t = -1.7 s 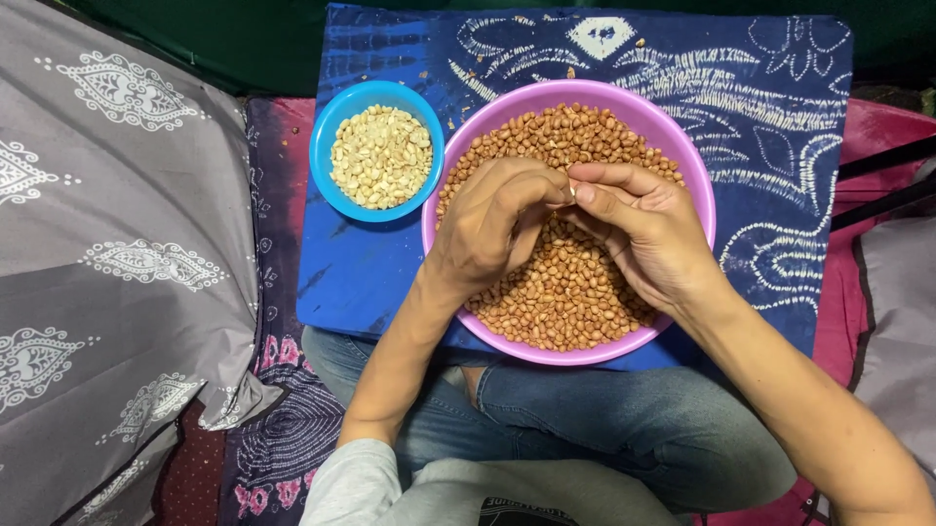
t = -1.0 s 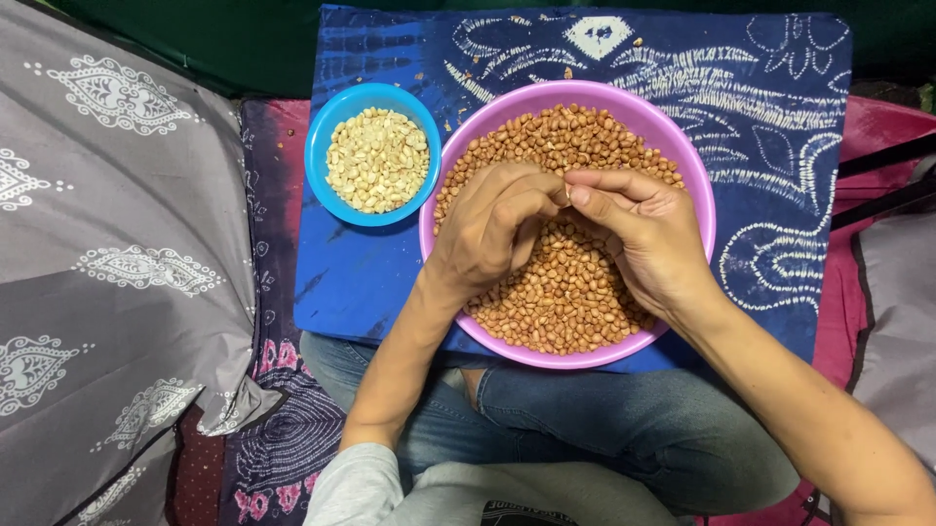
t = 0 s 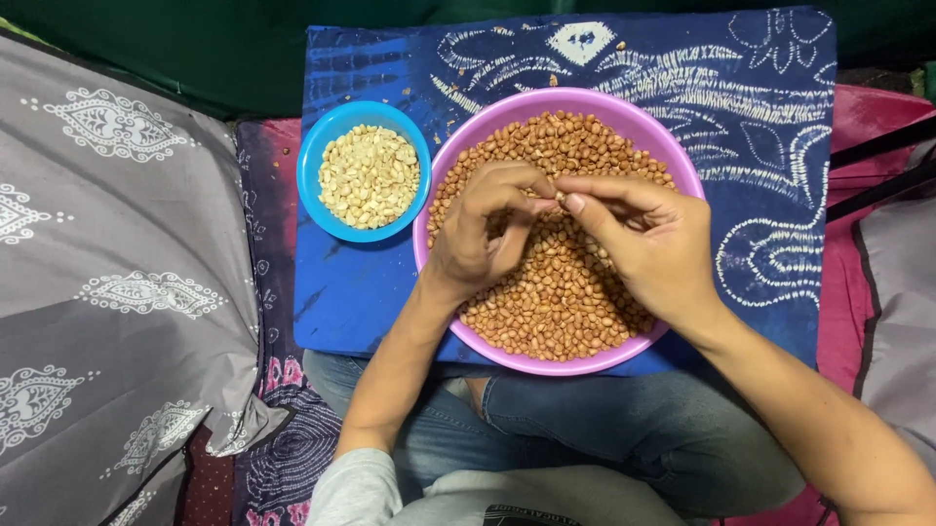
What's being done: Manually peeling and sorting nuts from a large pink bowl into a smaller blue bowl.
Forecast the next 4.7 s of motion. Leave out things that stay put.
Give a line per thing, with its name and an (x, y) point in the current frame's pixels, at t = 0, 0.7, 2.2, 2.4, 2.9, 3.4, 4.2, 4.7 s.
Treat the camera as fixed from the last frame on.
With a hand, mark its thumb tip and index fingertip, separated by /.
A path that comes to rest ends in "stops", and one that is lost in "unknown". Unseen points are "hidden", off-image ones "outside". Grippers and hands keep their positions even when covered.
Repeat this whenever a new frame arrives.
left hand: (549, 199)/(533, 204) (542, 194)/(522, 196) (532, 207)/(475, 223) (542, 202)/(499, 212) (539, 207)/(490, 224) (538, 208)/(484, 216) (540, 212)/(486, 215) (540, 209)/(481, 223)
right hand: (575, 204)/(570, 183) (564, 197)/(575, 168) (557, 202)/(578, 169) (566, 200)/(573, 180) (557, 207)/(561, 197) (559, 208)/(564, 196) (560, 207)/(564, 203) (564, 211)/(564, 212)

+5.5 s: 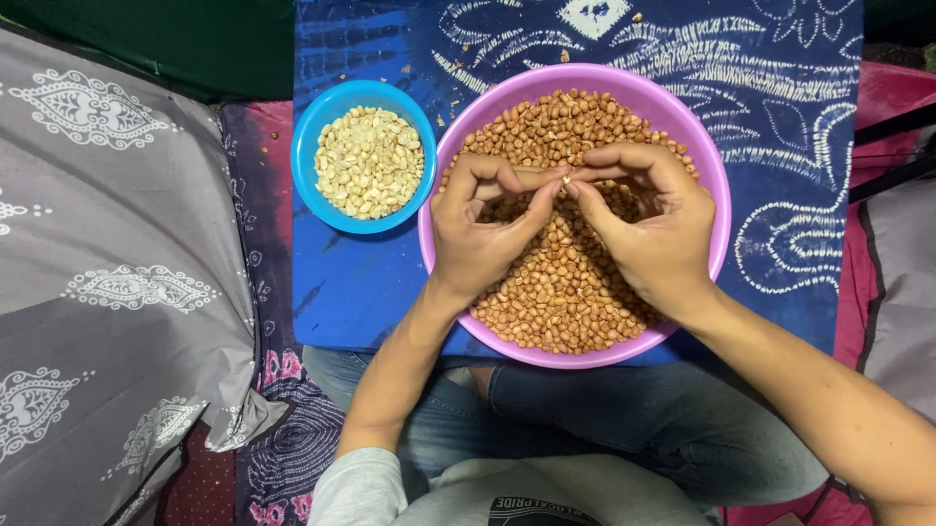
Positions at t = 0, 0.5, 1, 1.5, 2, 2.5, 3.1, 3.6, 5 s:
left hand: (552, 188)/(516, 194) (553, 190)/(502, 183) (554, 192)/(501, 182) (552, 192)/(500, 188) (551, 186)/(507, 181) (513, 171)/(542, 179) (493, 174)/(513, 174) (485, 172)/(513, 168) (518, 199)/(515, 193)
right hand: (570, 185)/(591, 156) (569, 187)/(587, 158) (571, 187)/(586, 158) (574, 192)/(587, 164) (575, 198)/(573, 184) (576, 193)/(579, 164) (556, 213)/(548, 207) (554, 212)/(531, 202) (568, 224)/(551, 215)

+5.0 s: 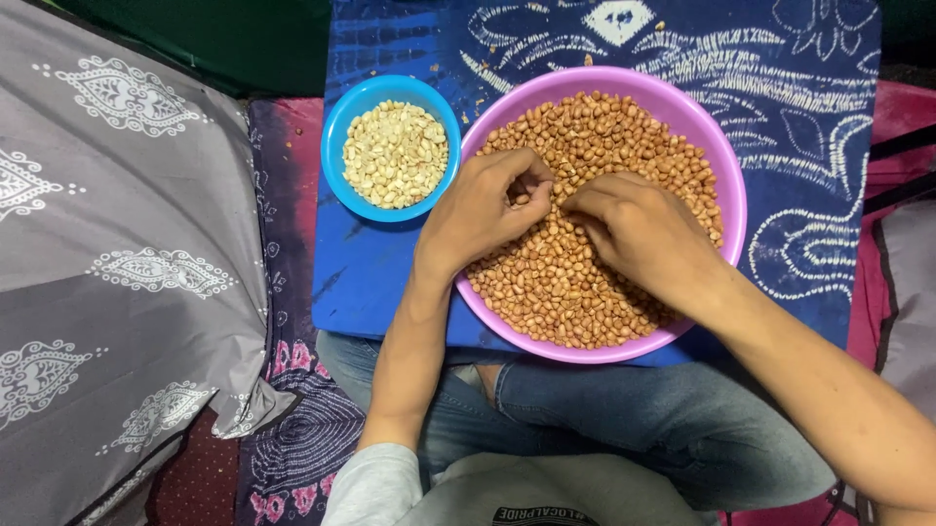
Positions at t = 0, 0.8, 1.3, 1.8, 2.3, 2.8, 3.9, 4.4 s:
left hand: (547, 193)/(544, 187) (522, 229)/(512, 235) (543, 227)/(560, 218) (556, 223)/(546, 158) (556, 214)/(528, 159) (526, 189)/(537, 170) (416, 187)/(429, 187) (362, 187)/(385, 169)
right hand: (592, 222)/(575, 212) (586, 234)/(573, 230) (585, 220)/(573, 202) (558, 230)/(545, 206) (562, 216)/(551, 192) (566, 192)/(562, 190) (456, 184)/(450, 179) (451, 173)/(435, 167)

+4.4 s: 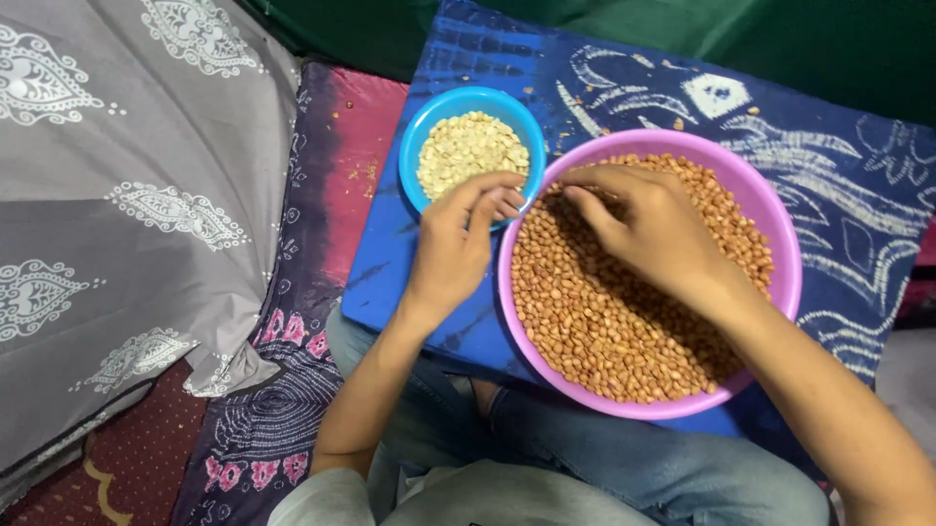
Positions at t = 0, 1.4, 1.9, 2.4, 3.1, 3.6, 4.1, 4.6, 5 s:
peanut: hidden hidden (665, 228) (737, 249) (717, 239) stops
left hand: (493, 187)/(521, 176) (594, 199)/(610, 148) (661, 232)/(673, 210) (734, 248)/(757, 236) (701, 241)/(711, 240) (704, 241)/(715, 236) (706, 242)/(716, 240) (705, 251)/(714, 242) (706, 250)/(712, 241)
right hand: (580, 196)/(564, 187) (622, 194)/(605, 157) (669, 230)/(694, 176) (738, 253)/(792, 198) (723, 242)/(763, 222) (742, 244)/(793, 198) (740, 245)/(769, 213) (728, 245)/(757, 220) (732, 242)/(760, 218)

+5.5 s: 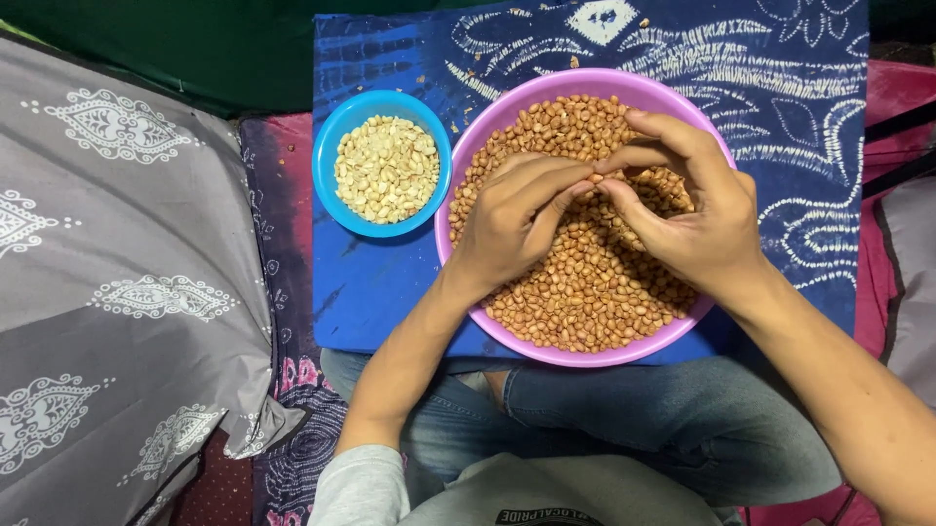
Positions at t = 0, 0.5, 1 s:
left hand: (575, 183)/(597, 169) (589, 200)/(602, 194) (579, 191)/(598, 182)
right hand: (613, 172)/(633, 109) (610, 199)/(625, 141) (617, 183)/(625, 121)

